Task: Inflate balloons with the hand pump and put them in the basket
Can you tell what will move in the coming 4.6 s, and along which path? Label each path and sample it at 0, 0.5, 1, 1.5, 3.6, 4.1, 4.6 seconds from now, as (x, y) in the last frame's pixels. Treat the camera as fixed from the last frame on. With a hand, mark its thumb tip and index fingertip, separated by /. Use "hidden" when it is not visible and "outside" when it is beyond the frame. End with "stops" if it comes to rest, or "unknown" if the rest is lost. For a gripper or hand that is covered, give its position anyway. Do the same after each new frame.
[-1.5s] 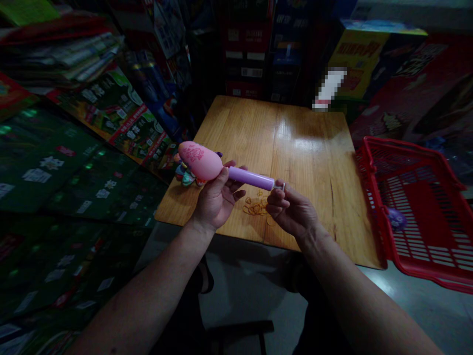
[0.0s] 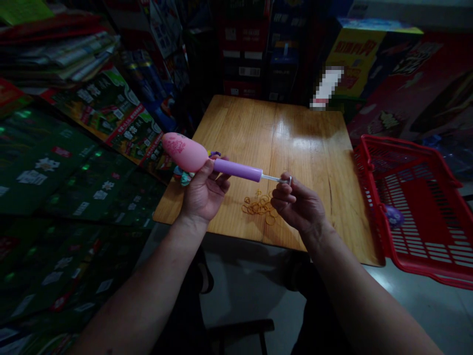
pink printed balloon: (186, 152) (197, 157) (201, 158) (201, 157) hidden hidden (230, 151)
purple hand pump: (239, 171) (252, 177) (252, 180) (251, 179) (289, 159) (280, 166) (273, 171)
left hand: (213, 161)/(215, 158) (226, 170)/(229, 165) stops
right hand: (286, 182)/(286, 178) (280, 185)/(280, 182) (282, 188)/(281, 185) (281, 188)/(281, 185) (328, 176)/(328, 165) unknown

